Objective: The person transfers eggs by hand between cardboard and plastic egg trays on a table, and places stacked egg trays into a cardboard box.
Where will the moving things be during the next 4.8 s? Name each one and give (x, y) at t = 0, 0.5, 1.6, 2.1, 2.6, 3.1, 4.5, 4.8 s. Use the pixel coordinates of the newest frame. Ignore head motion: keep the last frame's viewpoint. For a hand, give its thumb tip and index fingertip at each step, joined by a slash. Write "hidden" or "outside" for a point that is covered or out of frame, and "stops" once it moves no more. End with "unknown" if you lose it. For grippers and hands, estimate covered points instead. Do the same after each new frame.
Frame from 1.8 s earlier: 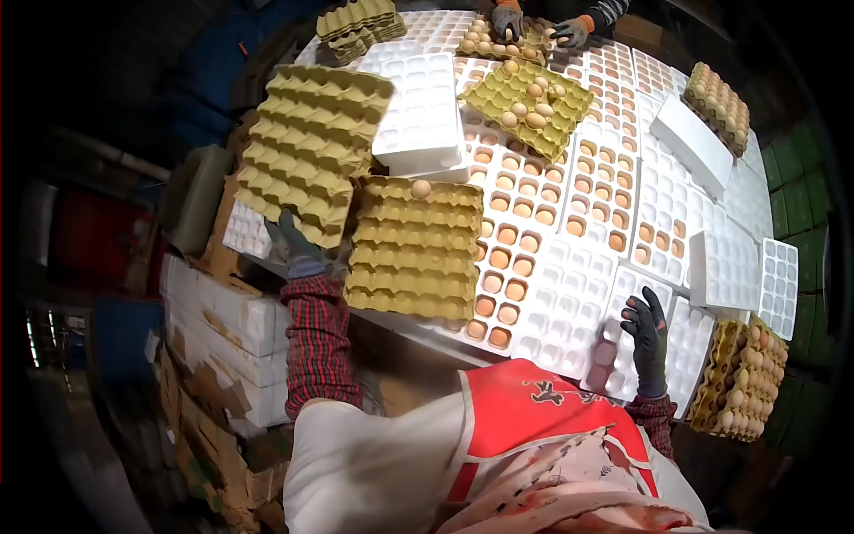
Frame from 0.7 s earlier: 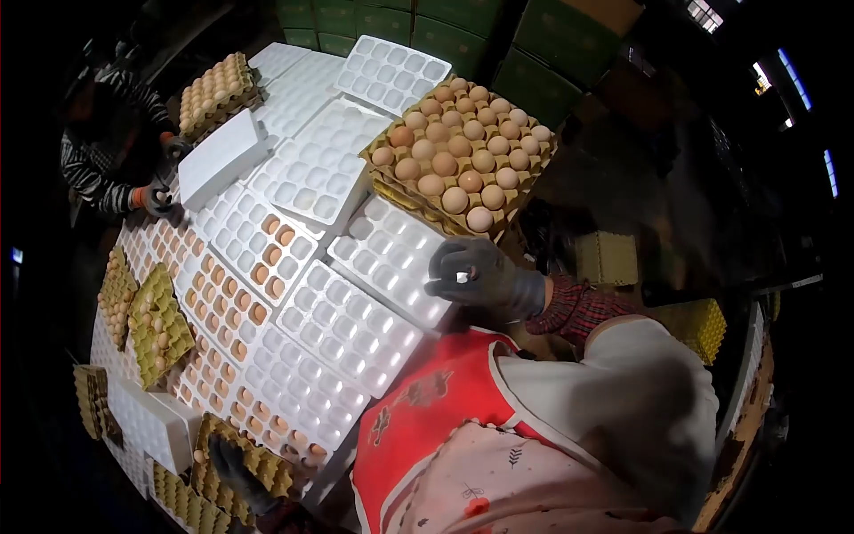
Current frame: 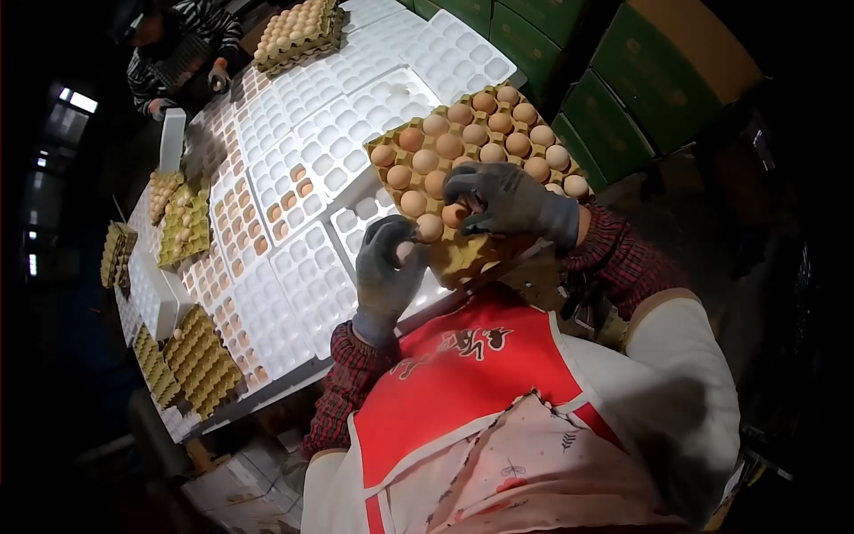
handful of brown eggs: (415, 240) (406, 209) (246, 284) (245, 295) stops
handful of brown eggs: (458, 212) (433, 174) (269, 275) (254, 284) (265, 282) stops
handful of brown eggs: hidden hidden hidden hidden (360, 170) (384, 158) (298, 295) (284, 359)
handful of brown eggs: hidden hidden hidden hidden (409, 176) (463, 161) (410, 134) (364, 131)
left hand: (427, 247)/(412, 218) (411, 220)/(406, 192) (244, 285)/(238, 277) (243, 299)/(237, 289) (245, 299)/(240, 289) (413, 189)/(402, 171) (308, 292)/(301, 284) (295, 362)/(279, 356)
right hand: (466, 223)/(460, 204) (442, 195)/(429, 166) (263, 290)/(261, 273) (251, 298)/(249, 288) (264, 312)/(264, 289) (469, 183)/(461, 171) (421, 142)/(405, 125) (352, 142)/(348, 132)

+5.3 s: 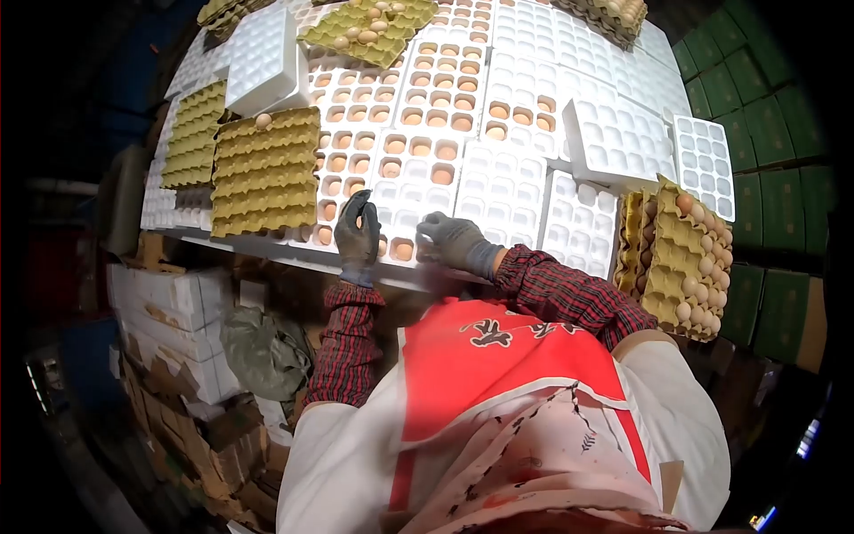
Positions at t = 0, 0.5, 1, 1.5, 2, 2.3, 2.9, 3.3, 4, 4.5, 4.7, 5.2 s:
white foam egg tray: (619, 142) (619, 142) (619, 142) (619, 142) (619, 142) (619, 142) (619, 142) (619, 142) (619, 142) (621, 139) (598, 120) (415, 123)
handful of brown eggs: hidden (699, 312) (696, 300) (701, 289) (712, 251) (680, 192) (574, 243) (404, 193) (418, 176) (418, 176) (418, 176) hidden
handful of brown eggs: hidden (718, 314) (706, 318) (712, 289) (709, 262) (712, 261) (656, 257) (454, 209) (440, 203) hidden hidden hidden
left hand: (370, 206)/(370, 197) (394, 205)/(389, 187) (682, 331)/(687, 313) (701, 293)/(704, 271) (724, 255)/(719, 229) (681, 213)/(683, 194) (568, 257)/(573, 228) (416, 205)/(405, 181) (398, 181)/(400, 165) (593, 191)/(599, 157) (584, 169)/(576, 155) (641, 237)/(637, 209)
right hand: (424, 250)/(422, 235) (533, 295)/(528, 287) (693, 326)/(701, 311) (701, 301)/(703, 289) (711, 277)/(714, 260) (712, 276)/(717, 258) (676, 249)/(645, 237) (452, 221)/(458, 199) (471, 168)/(476, 146) (640, 277)/(650, 254) (677, 312)/(688, 294) (722, 345)/(730, 328)

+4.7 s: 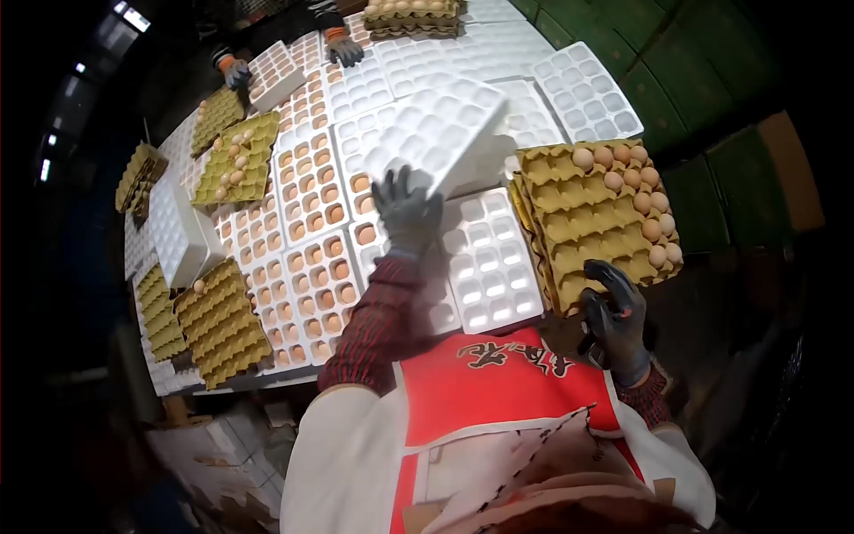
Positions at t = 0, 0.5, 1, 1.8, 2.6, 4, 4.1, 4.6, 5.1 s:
white foam egg tray: (438, 136) (292, 239) stops
handful of brown eggs: (655, 242) (655, 242) (656, 238) (630, 178) (459, 248) (419, 310) stops
handful of brown eggs: (670, 238) (670, 238) (672, 223) (654, 196) (599, 216) hidden hidden hidden hidden
handful of brown eggs: hidden hidden hidden hidden (600, 164) (600, 164) (600, 164) (622, 159) (621, 149)
handful of brown eggs: hidden hidden hidden hidden (640, 166) (640, 166) (640, 162) (651, 174) (682, 152)
left hand: (437, 198)/(425, 190) (507, 238)/(489, 213) (677, 266)/(669, 244) (657, 204)/(650, 190) (449, 247)/(469, 229) (486, 242)/(474, 212) (572, 214)/(568, 178) (615, 153)/(610, 137) (612, 144)/(606, 118)
right hand: (584, 292)/(587, 267) (689, 271)/(689, 248) (677, 240)/(680, 219) (661, 212)/(655, 184) (623, 193)/(577, 198) (642, 193)/(639, 177) (639, 193)/(636, 181) (658, 187)/(653, 175) (686, 148)/(669, 128)

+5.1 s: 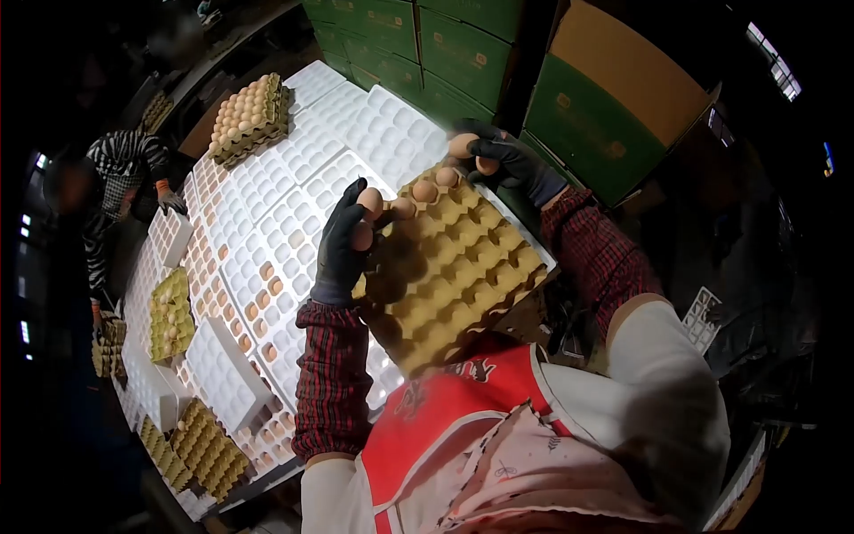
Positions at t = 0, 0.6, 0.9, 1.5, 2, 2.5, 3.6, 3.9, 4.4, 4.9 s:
yellow cardboard egg tray: (447, 267) (447, 267) (447, 267) (447, 267) (447, 267) (423, 268) (268, 346) (227, 400) (154, 463) (160, 449)
handful of brown eggs: (367, 218) (366, 205) (276, 350) (295, 374) (276, 362) stops
handful of brown eggs: (474, 152) (443, 170) (412, 161) (314, 345) (292, 352) stops
left hand: (363, 214)/(361, 183) (370, 208)/(369, 201) (251, 351)/(272, 332) (304, 380)/(291, 369) (267, 353)/(261, 345) (326, 274)/(302, 249) (241, 409)/(241, 387) (228, 454)/(225, 444) (160, 491)/(173, 494) (175, 457)/(165, 460)
right hand: (473, 146)/(453, 133) (447, 182)/(438, 165) (422, 143)/(391, 151) (313, 362)/(303, 350) (288, 371)/(286, 354) (464, 219)/(475, 217) (297, 277)/(293, 260) (218, 359)/(214, 333) (282, 347)/(286, 327) (300, 374)/(301, 352)

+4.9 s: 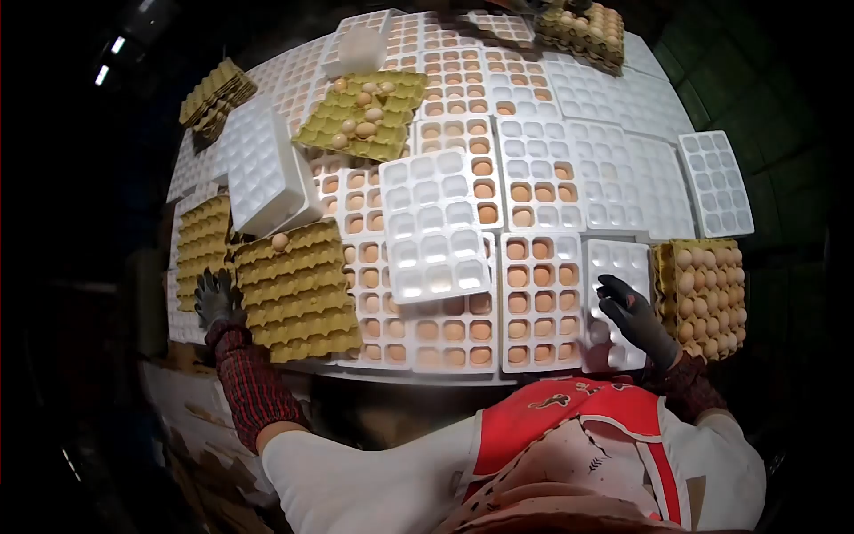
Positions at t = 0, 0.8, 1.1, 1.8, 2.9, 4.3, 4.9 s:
handful of brown eggs: hidden (695, 341) (700, 357) (691, 314) (578, 219) (539, 217) (539, 217)
handful of brown eggs: hidden (701, 351) (733, 334) (705, 320) (684, 251) (605, 209) (605, 209)
handful of brown eggs: hidden hidden hidden hidden hidden (712, 339) (740, 313)
left hand: (229, 272)/(206, 267) (691, 375)/(698, 348) (703, 362)/(708, 337) (692, 321)/(696, 299) (582, 212)/(575, 202) (689, 296)/(694, 269) (709, 280)/(703, 255)
right hand: (604, 307)/(603, 283) (698, 367)/(702, 350) (722, 346)/(727, 324) (702, 343)/(705, 328) (682, 265)/(680, 244) (711, 362)/(714, 347) (746, 324)/(742, 304)

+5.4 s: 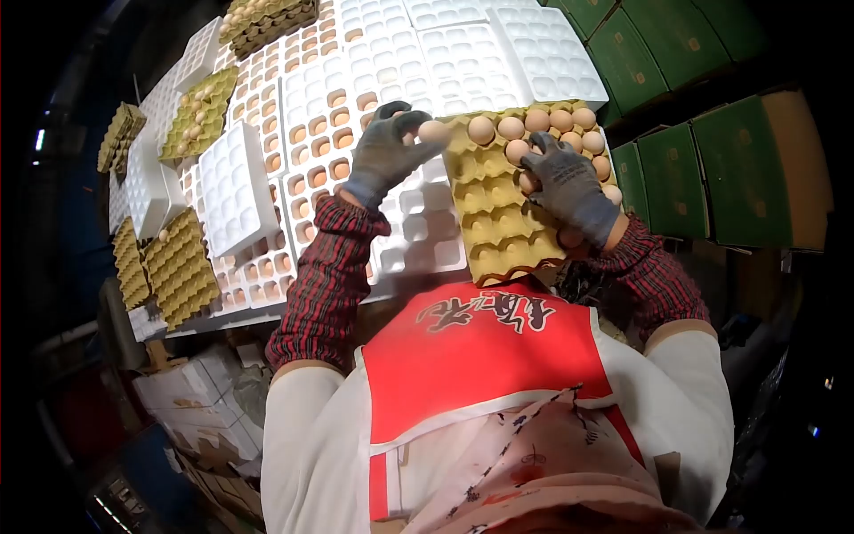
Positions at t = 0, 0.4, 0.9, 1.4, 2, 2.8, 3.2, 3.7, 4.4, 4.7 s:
handful of brown eggs: (424, 133) (401, 258) (386, 260) (390, 257) (396, 252) stops
handful of brown eggs: (528, 171) (428, 234) (424, 235) (443, 236) stops
handful of brown eggs: hidden hidden hidden (570, 220) (583, 230) (563, 202) (529, 179) (395, 198) (373, 193) (398, 190)
handful of brown eggs: hidden hidden hidden (605, 226) (608, 233) (656, 196) (621, 189) (517, 186) (412, 200) (427, 198)
left hand: (442, 143)/(426, 123) (412, 271)/(404, 254) (393, 254)/(390, 236) (435, 221)/(432, 202) (581, 254)/(585, 224) (582, 219)/(581, 192) (536, 197)/(539, 165) (414, 209)/(390, 193) (382, 186)/(385, 168) (412, 158)/(410, 136)
right hand: (533, 184)/(530, 164) (425, 243)/(414, 234) (426, 238)/(420, 216) (569, 274)/(565, 250) (599, 249)/(601, 219) (655, 208)/(645, 174) (616, 204)/(612, 173) (511, 207)/(497, 172) (426, 202)/(418, 180) (432, 274)/(429, 258)

